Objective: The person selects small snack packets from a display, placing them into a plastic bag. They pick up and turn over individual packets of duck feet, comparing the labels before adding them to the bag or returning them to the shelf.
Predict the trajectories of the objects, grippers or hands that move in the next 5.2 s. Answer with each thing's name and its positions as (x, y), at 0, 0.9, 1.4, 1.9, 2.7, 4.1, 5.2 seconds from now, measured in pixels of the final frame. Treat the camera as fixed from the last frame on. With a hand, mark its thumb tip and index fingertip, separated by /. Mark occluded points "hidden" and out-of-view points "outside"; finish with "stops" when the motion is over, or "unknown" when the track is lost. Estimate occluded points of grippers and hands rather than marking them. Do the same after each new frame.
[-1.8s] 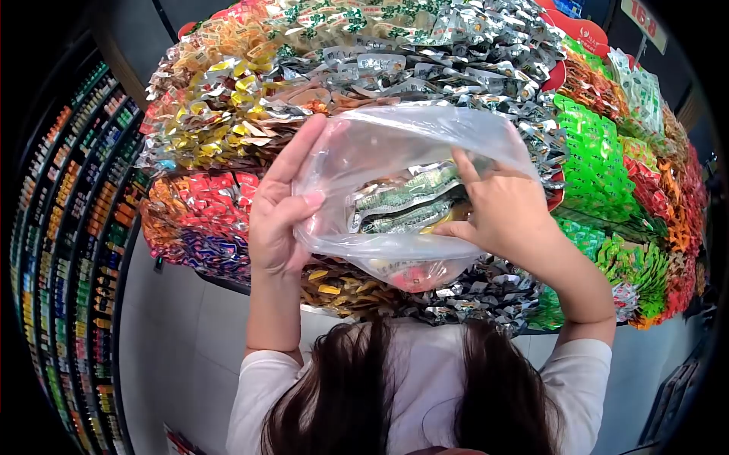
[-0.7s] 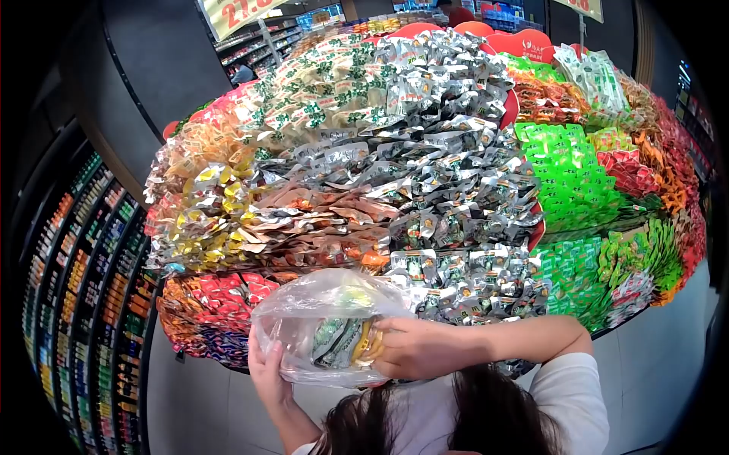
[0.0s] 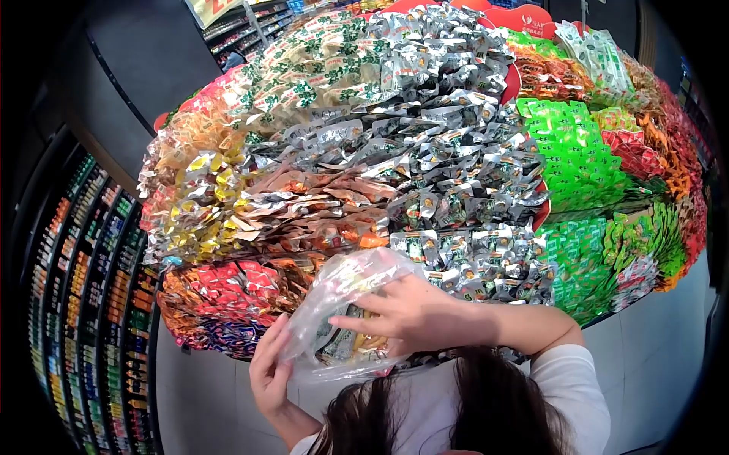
clear plastic bag of snacks: (351, 318) (364, 315) (365, 316) (366, 315) (365, 318) (354, 312) (332, 308)
small dark foil snack packet: hidden hidden (475, 112) (481, 98) (480, 103) stops
left hand: (296, 363)/(282, 333) (322, 351)/(317, 315) (319, 348)/(310, 314) (319, 347)/(309, 310) (321, 353)/(308, 313) (309, 328)/(301, 313) (279, 295)/(280, 301)
right hand: (391, 350)/(340, 322) (485, 130)/(481, 121) (471, 118)/(474, 102) (483, 78)/(487, 76) (476, 88)/(480, 77) (476, 105)/(480, 95) (474, 107)/(479, 96)

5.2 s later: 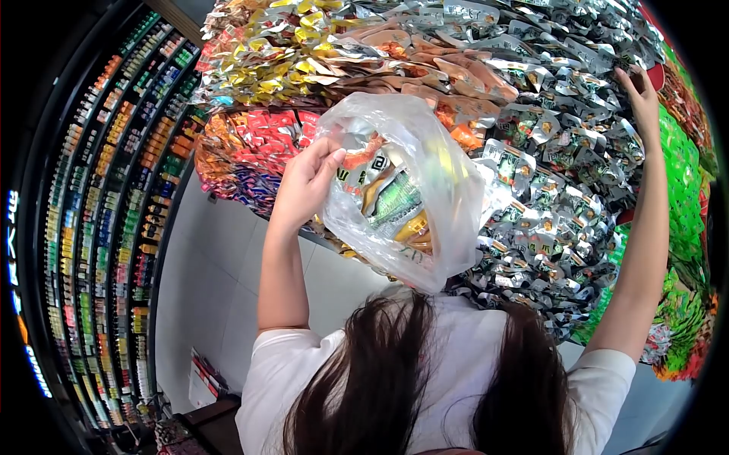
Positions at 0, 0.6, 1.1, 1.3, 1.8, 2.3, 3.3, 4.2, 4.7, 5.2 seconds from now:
clear plastic bag of snacks: (399, 191) (398, 193) (435, 212) (427, 214) (418, 211) (426, 213) (425, 215) (424, 216) (414, 214) (414, 214)
silver duck feet packet: hidden hidden hidden hidden hidden hidden (415, 18) outside (376, 30) (406, 57)
left hand: (341, 153)/(338, 161) (340, 155)/(338, 160) (395, 230)/(404, 195) (390, 227)/(400, 199) (388, 222)/(393, 204) (383, 221)/(390, 204) (382, 223)/(386, 206) (383, 232)/(381, 215) (334, 118)/(337, 81) (407, 113)/(416, 104)
right hand: (621, 71)/(626, 66) (620, 72)/(624, 66) (622, 78)/(630, 70) (621, 80)/(628, 70) (552, 72)/(549, 49) (521, 72)/(527, 54) (416, 27)/(422, 24) outside outside (401, 24)/(403, 23)

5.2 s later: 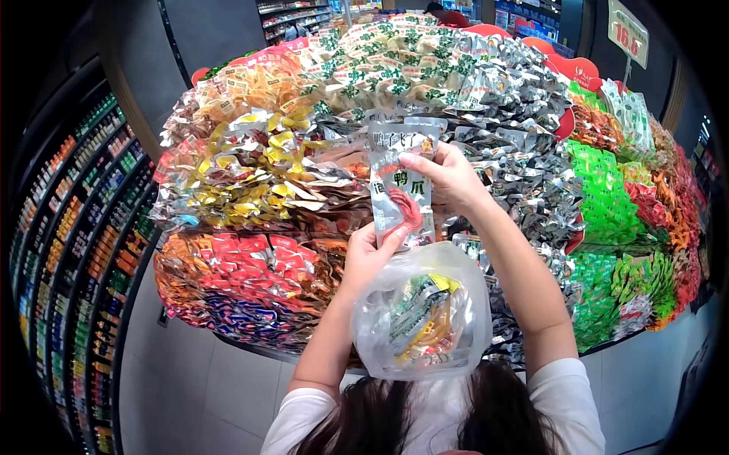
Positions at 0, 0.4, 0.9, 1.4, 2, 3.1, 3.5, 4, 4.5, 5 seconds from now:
silver duck feet packet: (402, 184) (402, 192) (411, 193) (410, 200) (411, 202) (376, 201) (369, 203) (368, 204) (358, 201) (344, 201)
silver duck feet packet: hidden hidden hidden hidden hidden hidden (423, 117) (406, 88) (387, 186) (382, 192)
left hand: (405, 231)/(407, 222) (415, 235)/(413, 228) (420, 234)/(418, 224) (417, 237)/(409, 229) (422, 235)/(411, 228) (395, 230)/(397, 224) (386, 234)/(388, 223) (384, 231)/(390, 221) (378, 231)/(387, 222) (379, 234)/(385, 225)
right hand: (406, 158)/(399, 154) (403, 167)/(399, 161) (420, 158)/(407, 162) (419, 163)/(407, 167) (417, 173)/(408, 172) (424, 115)/(423, 102) (431, 134)/(429, 118) (433, 74)/(446, 56) (395, 153)/(402, 116) (380, 181)/(380, 188)

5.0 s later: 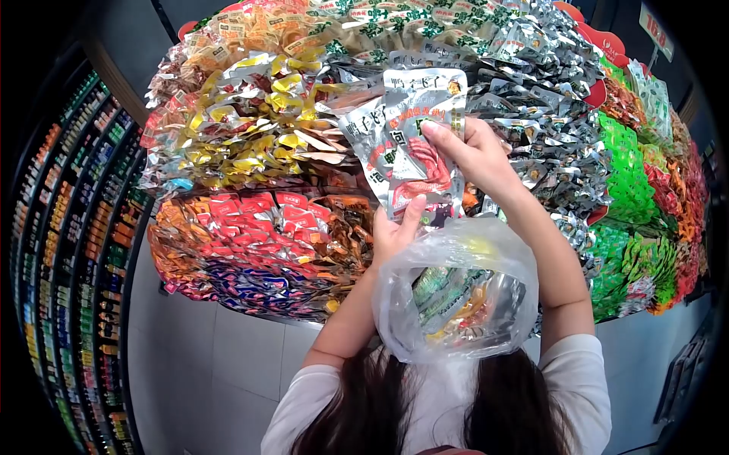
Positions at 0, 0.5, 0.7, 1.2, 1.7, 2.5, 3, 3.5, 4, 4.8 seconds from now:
silver duck feet packet: (376, 154) (380, 149) (373, 148) (364, 149) (356, 150) (357, 150) (356, 149) (353, 143) (383, 151) (363, 162)
silver duck feet packet: (425, 146) (431, 143) (425, 143) (407, 140) (402, 140) (404, 140) (405, 139) (405, 134) (450, 129) (444, 132)
left hand: (420, 195)/(424, 183) (420, 196)/(431, 187) (415, 193)/(426, 184) (407, 188)/(416, 175) (408, 189)/(414, 176) (408, 190)/(416, 179) (407, 190)/(413, 177) (414, 189)/(418, 175) (415, 208)/(400, 176) (381, 202)/(373, 176)
right hand: (427, 132)/(422, 140) (438, 118)/(422, 121) (436, 136)/(424, 128) (435, 172)/(419, 150) (438, 165)/(437, 161) (439, 177)/(419, 159) (440, 182)/(422, 165) (442, 179)/(422, 154) (450, 156)/(436, 128) (446, 163)/(434, 133)

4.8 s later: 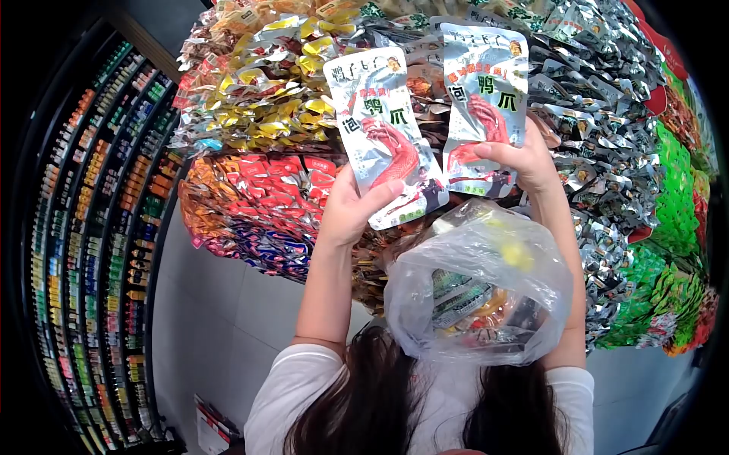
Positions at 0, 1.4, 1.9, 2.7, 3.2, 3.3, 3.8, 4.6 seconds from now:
silver duck feet packet: (385, 136) (429, 126) (436, 121) (444, 114) (447, 111) (447, 109) (376, 103) (451, 116)
silver duck feet packet: (483, 111) (491, 112) (499, 111) (504, 110) (506, 107) (506, 106) (491, 107) (492, 125)
left hand: (400, 184)/(396, 153) (444, 141)/(449, 139) (399, 125)/(426, 129) (431, 194)/(405, 129) (428, 196)/(404, 129) (427, 194)/(403, 129) (381, 136)/(378, 121) (453, 158)/(459, 138)
right hand: (481, 148)/(472, 111) (476, 148)/(469, 109) (480, 147)/(474, 109) (482, 133)/(477, 102) (482, 130)/(477, 99) (481, 131)/(476, 101) (484, 127)/(478, 100) (490, 141)/(475, 106)

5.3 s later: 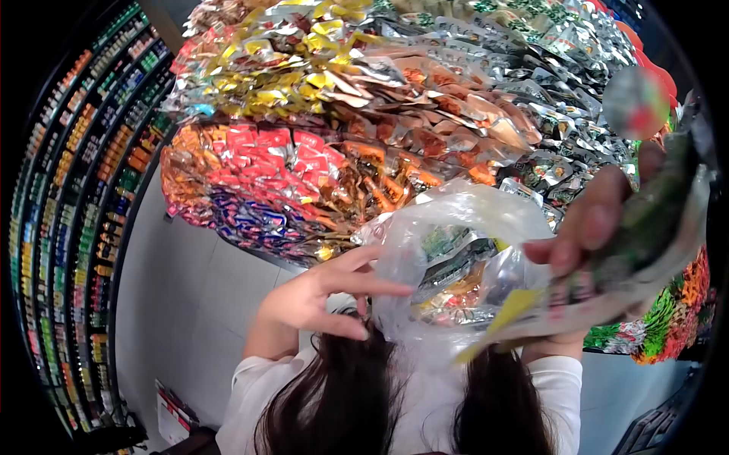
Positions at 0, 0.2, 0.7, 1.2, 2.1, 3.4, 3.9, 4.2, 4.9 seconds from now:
clear plastic bag of snacks: (458, 271) (453, 269) (442, 242) (430, 211) (325, 220) (347, 230) stops
silver duck feet packet: (621, 267) (479, 170) (424, 232) hidden hidden hidden hidden hidden hidden
silver duck feet packet: (638, 239) (545, 194) (432, 248) (399, 249) hidden hidden hidden hidden hidden
small silver and green snack packet: hidden hidden hidden hidden hidden (555, 286) (555, 286) (552, 278) (550, 271)
left hand: (365, 331)/(396, 288) (386, 302)/(410, 240) (330, 300)/(351, 186) (304, 186)/(343, 95) (220, 212)/(225, 208) (308, 235)/(276, 199) (309, 220)/(282, 191) stops
right hand: (651, 247)/(617, 152) (507, 258)/(497, 196) (482, 243)/(458, 219) (470, 271)/(449, 191) (375, 238)/(367, 220) (555, 300)/(565, 288) (552, 300)/(560, 288) (552, 279)/(560, 268) (561, 260)/(564, 253)

